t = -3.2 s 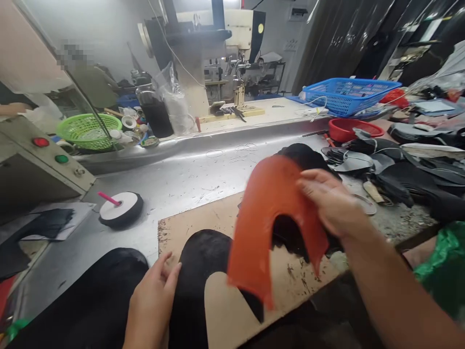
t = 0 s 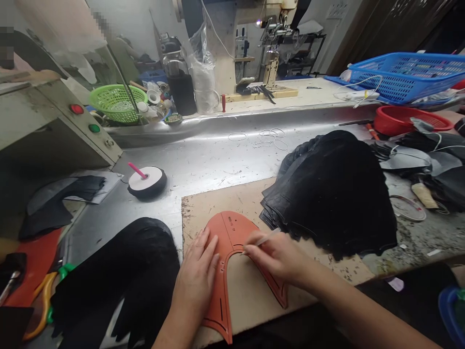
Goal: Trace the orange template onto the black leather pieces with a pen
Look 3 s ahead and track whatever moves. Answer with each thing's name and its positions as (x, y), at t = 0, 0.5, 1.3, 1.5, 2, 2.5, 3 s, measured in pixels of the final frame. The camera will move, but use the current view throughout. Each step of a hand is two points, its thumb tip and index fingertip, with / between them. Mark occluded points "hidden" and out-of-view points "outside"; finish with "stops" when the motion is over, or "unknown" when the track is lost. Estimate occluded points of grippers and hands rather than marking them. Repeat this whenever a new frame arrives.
thin white pen: (263, 239) (268, 244) (252, 277) (236, 325) (284, 279) (304, 283) (265, 227)
right hand: (245, 249)/(242, 258) (258, 245)/(255, 254) (242, 282)/(236, 286) (213, 335)/(208, 340) (273, 287)/(268, 296) (293, 282)/(286, 290) (263, 223)/(254, 216)

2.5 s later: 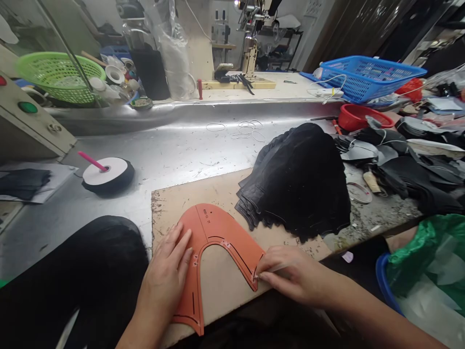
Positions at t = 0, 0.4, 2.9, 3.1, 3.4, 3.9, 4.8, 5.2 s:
orange U-shaped template: (206, 229) (206, 229) hidden hidden hidden (261, 206) (205, 238) (205, 238)
thin white pen: (272, 269) (239, 219) hidden hidden hidden (325, 202) (235, 237) (235, 239)
black U-shaped leather piece: (94, 262) (94, 262) (100, 270) (97, 270) (63, 258) (194, 210) stops
left hand: (191, 250)/(192, 229) (189, 249)/(191, 230) (79, 240)/(69, 243) (78, 244)/(65, 245) outside (169, 217)/(164, 203) (187, 260)/(190, 235) (188, 260)/(189, 234)
right hand: (263, 271)/(257, 279) (237, 215)/(228, 209) unknown

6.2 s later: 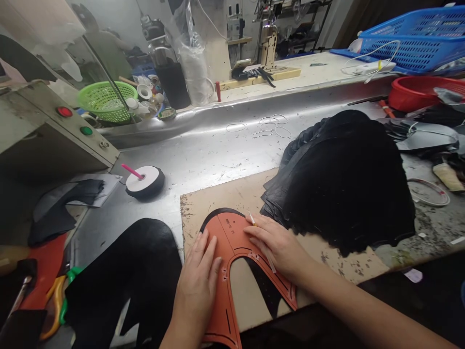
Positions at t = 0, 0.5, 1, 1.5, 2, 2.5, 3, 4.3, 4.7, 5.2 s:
thin white pen: (264, 245) (266, 263) (240, 266) (249, 262) (277, 249) (266, 248) (244, 340) (296, 241) (237, 217) (237, 218)
left hand: (217, 259)/(217, 236) (217, 260)/(217, 238) (216, 261)/(217, 238) (217, 260)/(217, 238) (217, 259)/(217, 237) (217, 259)/(218, 237) (218, 260)/(219, 240) (219, 256)/(217, 235) (214, 258)/(215, 238) (210, 261)/(206, 235)
right hand: (253, 235)/(245, 232) (241, 265)/(227, 258) (226, 274)/(226, 280) (238, 266)/(238, 275) (257, 253)/(257, 262) (254, 249)/(254, 257) outside (277, 233)/(265, 231) (224, 226)/(229, 217) (228, 220)/(230, 214)

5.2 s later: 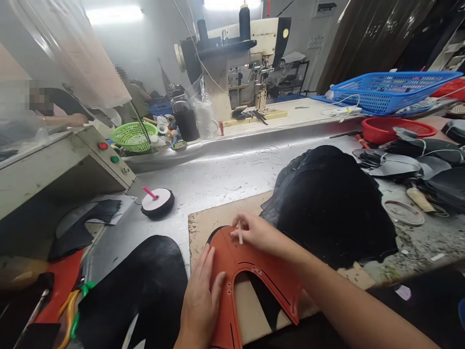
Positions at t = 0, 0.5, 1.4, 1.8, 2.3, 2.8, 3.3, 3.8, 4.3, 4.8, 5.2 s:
orange U-shaped template: (235, 256) (340, 187) (233, 254) (233, 250) stops
thin white pen: (240, 232) (404, 172) (262, 259) (260, 257) (258, 253) (259, 259) (262, 272) (231, 268) (251, 260) (264, 261) (263, 258)
right hand: (233, 234)/(235, 229) (356, 164)/(365, 168) (253, 258)/(247, 250) (251, 251)/(244, 246) (251, 252)/(244, 247) (251, 251)/(245, 246) (240, 263)/(227, 250) (222, 271)/(222, 278) (239, 263)/(240, 274) (252, 263)/(253, 272) (251, 259)/(251, 270)

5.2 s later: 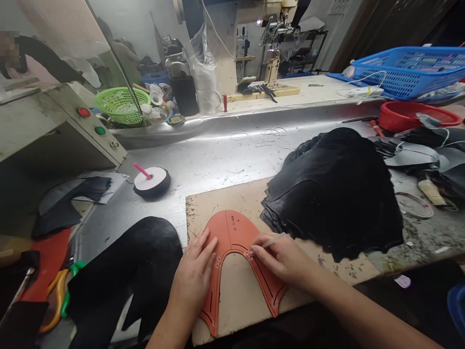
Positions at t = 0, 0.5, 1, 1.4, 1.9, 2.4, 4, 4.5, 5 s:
thin white pen: (265, 245) (250, 272) (228, 322) (286, 275) (314, 271) (301, 302) hidden hidden hidden
black U-shaped leather piece: (144, 253) (144, 253) (144, 253) (144, 253) (144, 253) (144, 253) (146, 260) (153, 224) (224, 228)
left hand: (212, 253)/(218, 238) (213, 254)/(218, 240) (213, 255)/(219, 241) (214, 253)/(218, 239) (215, 252)/(218, 237) (216, 253)/(218, 237) (132, 242)/(122, 247) (114, 219)/(119, 211) (206, 221)/(202, 213)
right hand: (253, 246)/(251, 258) (235, 282)/(228, 285) (212, 328)/(210, 336) (274, 277)/(273, 289) (298, 268)/(293, 273) (284, 302)/(276, 310) unknown

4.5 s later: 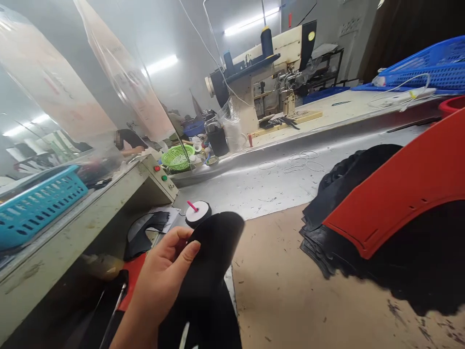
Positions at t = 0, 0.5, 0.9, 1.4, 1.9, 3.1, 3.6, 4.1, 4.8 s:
thin white pen: hidden hidden (304, 254) (310, 273) (306, 261) (301, 281) (287, 276) (284, 282) (320, 264)
black U-shaped leather piece: (214, 247) (267, 255) stops
left hand: (196, 242)/(194, 237) (250, 247)/(245, 240) (263, 281)/(263, 258) (260, 287)/(262, 262) (261, 281)/(263, 257) (265, 282)/(264, 263) (265, 283)/(265, 265) (264, 283)/(265, 264) (265, 281)/(265, 260)

